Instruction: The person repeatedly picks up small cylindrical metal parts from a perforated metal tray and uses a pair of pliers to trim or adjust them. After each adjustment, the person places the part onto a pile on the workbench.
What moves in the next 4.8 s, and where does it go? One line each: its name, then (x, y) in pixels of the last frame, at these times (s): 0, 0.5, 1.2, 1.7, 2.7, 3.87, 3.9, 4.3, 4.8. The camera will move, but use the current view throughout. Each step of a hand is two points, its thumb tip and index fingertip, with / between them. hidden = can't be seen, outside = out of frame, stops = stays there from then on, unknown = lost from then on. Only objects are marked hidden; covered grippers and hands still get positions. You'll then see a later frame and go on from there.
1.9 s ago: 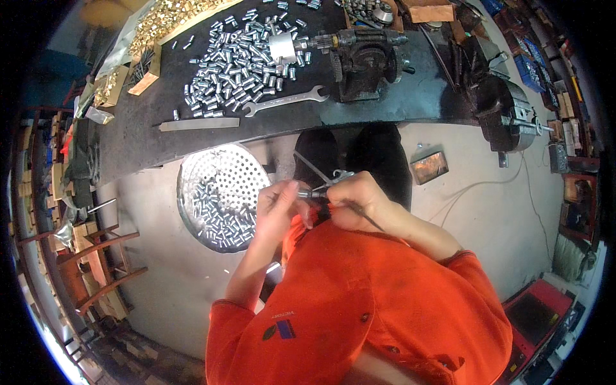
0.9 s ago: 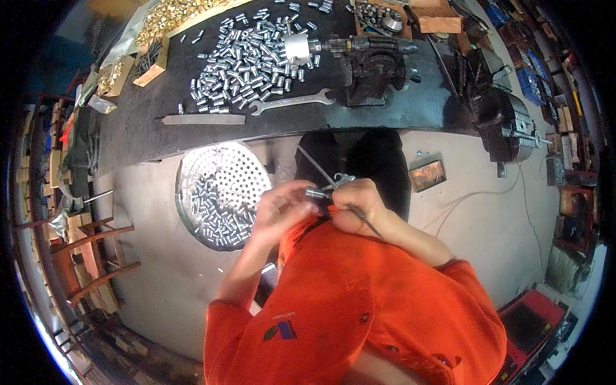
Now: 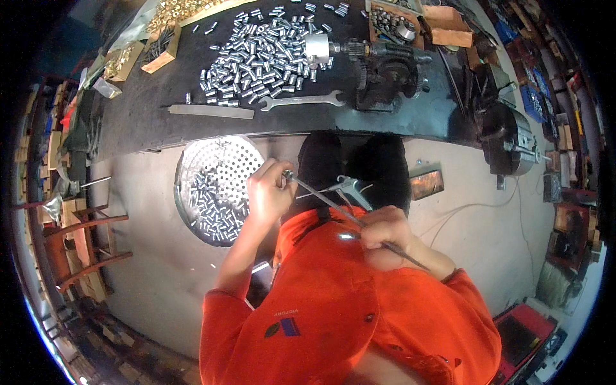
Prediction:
thin round metal file: (360, 223) (344, 211) (332, 199) (340, 191) (352, 205) (349, 208) (349, 209) (347, 198) (336, 192)
small silver cylindrical part: (287, 176) (280, 178) (309, 194) (286, 173) hidden hidden hidden hidden hidden
small silver cylindrical part: hidden hidden hidden hidden hidden (222, 188) (223, 188) (278, 176) (311, 193)
short metal plug gauge: (348, 237) (327, 221) (325, 205) (324, 195) (346, 217) (338, 214) (339, 214) (330, 204) hidden
left hand: (288, 180)/(290, 168) (284, 183)/(284, 173) (307, 191)/(312, 177) (288, 177)/(289, 166) (205, 137)/(202, 129) (228, 190)/(224, 187) (229, 189)/(226, 186) (274, 179)/(275, 169) (301, 177)/(312, 188)
right hand: (366, 248)/(386, 239) (349, 231)/(362, 228) (323, 211)/(335, 209) (341, 206)/(354, 206) (358, 221)/(366, 224) (353, 223)/(360, 225) (353, 223)/(361, 225) (349, 212)/(359, 214) (333, 216)/(341, 215)

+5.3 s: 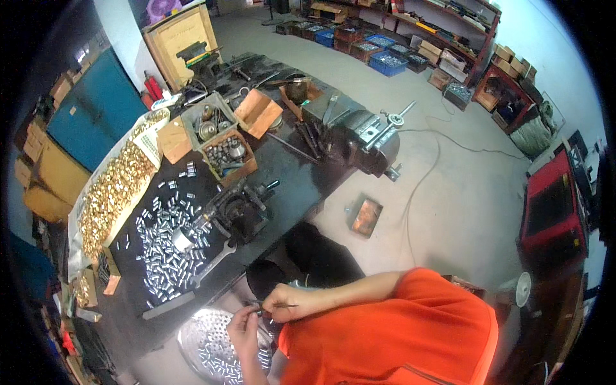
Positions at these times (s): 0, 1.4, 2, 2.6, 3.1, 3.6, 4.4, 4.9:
thin round metal file: (269, 306) (291, 307) (280, 311) (276, 309) (280, 307) (278, 311) stops
small silver cylindrical part: (258, 309) (234, 312) (243, 313) (265, 314) (162, 266) hidden hidden hidden
left hand: (254, 314)/(251, 306) (237, 309)/(231, 303) (246, 315)/(241, 309) (264, 313)/(259, 304) (170, 268)/(162, 260) (196, 346)/(192, 345) (233, 351)/(231, 352) (223, 344)/(226, 345)
right hand: (278, 317)/(283, 313) (295, 320)/(300, 309) (287, 325)/(293, 315) (276, 318)/(285, 312) (289, 315)/(297, 309) (288, 323)/(295, 317) stops

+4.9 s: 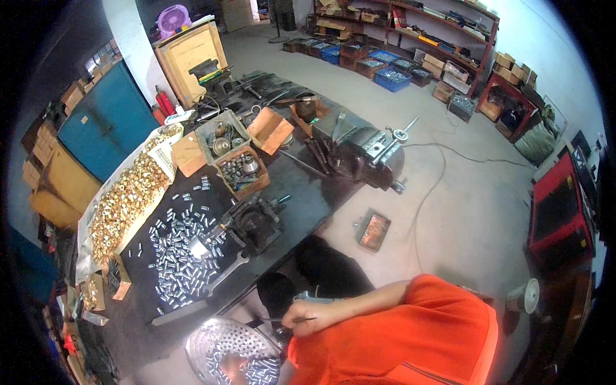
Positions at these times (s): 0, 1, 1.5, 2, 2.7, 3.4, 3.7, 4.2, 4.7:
thin round metal file: (287, 321) (287, 316) (284, 312) (287, 309) (301, 316) (287, 314) (296, 311) (295, 312) (291, 314)
small silver cylindrical part: hidden (259, 324) (272, 323) (271, 319) (251, 321) (247, 317) (172, 263) hidden hidden
short metal plug gauge: hidden hidden (277, 321) (281, 317) (296, 327) (283, 326) stops
left hand: (232, 353)/(234, 354) (246, 324)/(253, 320) (262, 321)/(272, 321) (276, 322)/(272, 314) (255, 321)/(250, 315) (248, 315)/(245, 308) (179, 267)/(172, 259) (200, 345)/(196, 342) (250, 354)/(246, 356)
right hand: (299, 331)/(304, 325) (295, 325)/(304, 320) (294, 324)/(299, 318) (292, 321)/(299, 317) (312, 327)/(317, 316) (297, 327)/(301, 321) stops

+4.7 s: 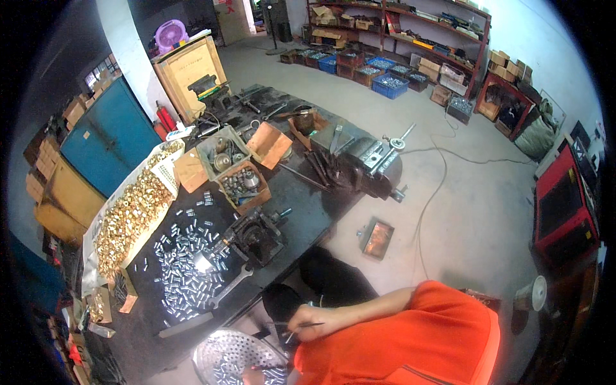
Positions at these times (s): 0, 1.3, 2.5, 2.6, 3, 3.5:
thin round metal file: (295, 324) (290, 323) (289, 320) (286, 317) (310, 324) (292, 332)
small silver cylindrical part: hidden (256, 337) (270, 327) (262, 327) (255, 329) (257, 337)
short metal plug gauge: (290, 338) (285, 338) (278, 324) (277, 323) (296, 336) hidden
left hand: (257, 365)/(254, 367) (246, 334)/(249, 331) (276, 329)/(271, 321) (269, 328)/(264, 321) (258, 327)/(251, 321) (262, 334)/(258, 327)

